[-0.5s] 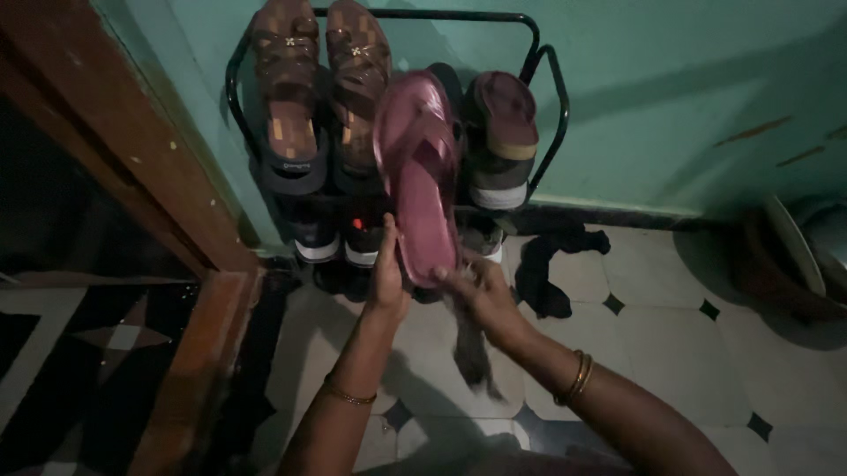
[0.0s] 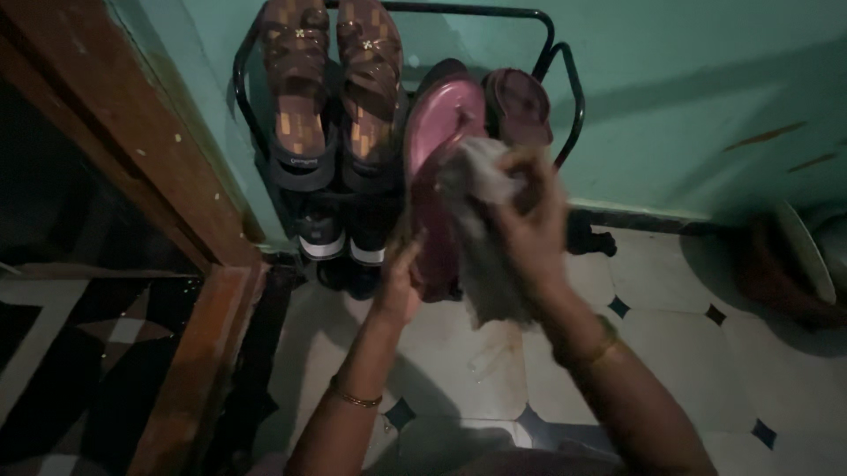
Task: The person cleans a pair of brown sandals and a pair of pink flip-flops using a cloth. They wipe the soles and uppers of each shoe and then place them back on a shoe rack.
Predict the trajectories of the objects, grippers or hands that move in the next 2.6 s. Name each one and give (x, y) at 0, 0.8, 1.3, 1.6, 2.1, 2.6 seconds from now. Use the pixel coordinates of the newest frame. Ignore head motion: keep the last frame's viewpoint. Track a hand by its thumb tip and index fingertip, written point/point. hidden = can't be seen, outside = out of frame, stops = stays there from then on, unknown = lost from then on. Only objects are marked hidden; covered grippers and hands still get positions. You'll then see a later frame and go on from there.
pink flip-flop: (437, 178) (430, 163) (403, 160) (427, 122) (449, 86) (446, 93)
grey cloth: (484, 225) (440, 196) (451, 283) (443, 283) (442, 202) (448, 200)
left hand: (413, 234)/(428, 213) (391, 222)/(421, 223) (370, 210)/(398, 192) (387, 169)/(412, 156) (446, 137)/(425, 90) (442, 158)/(449, 127)
right hand: (482, 188)/(497, 170) (419, 238)/(430, 207) (448, 265)/(449, 261) (440, 215)/(428, 211) (463, 143)/(447, 150) (466, 135)/(447, 144)

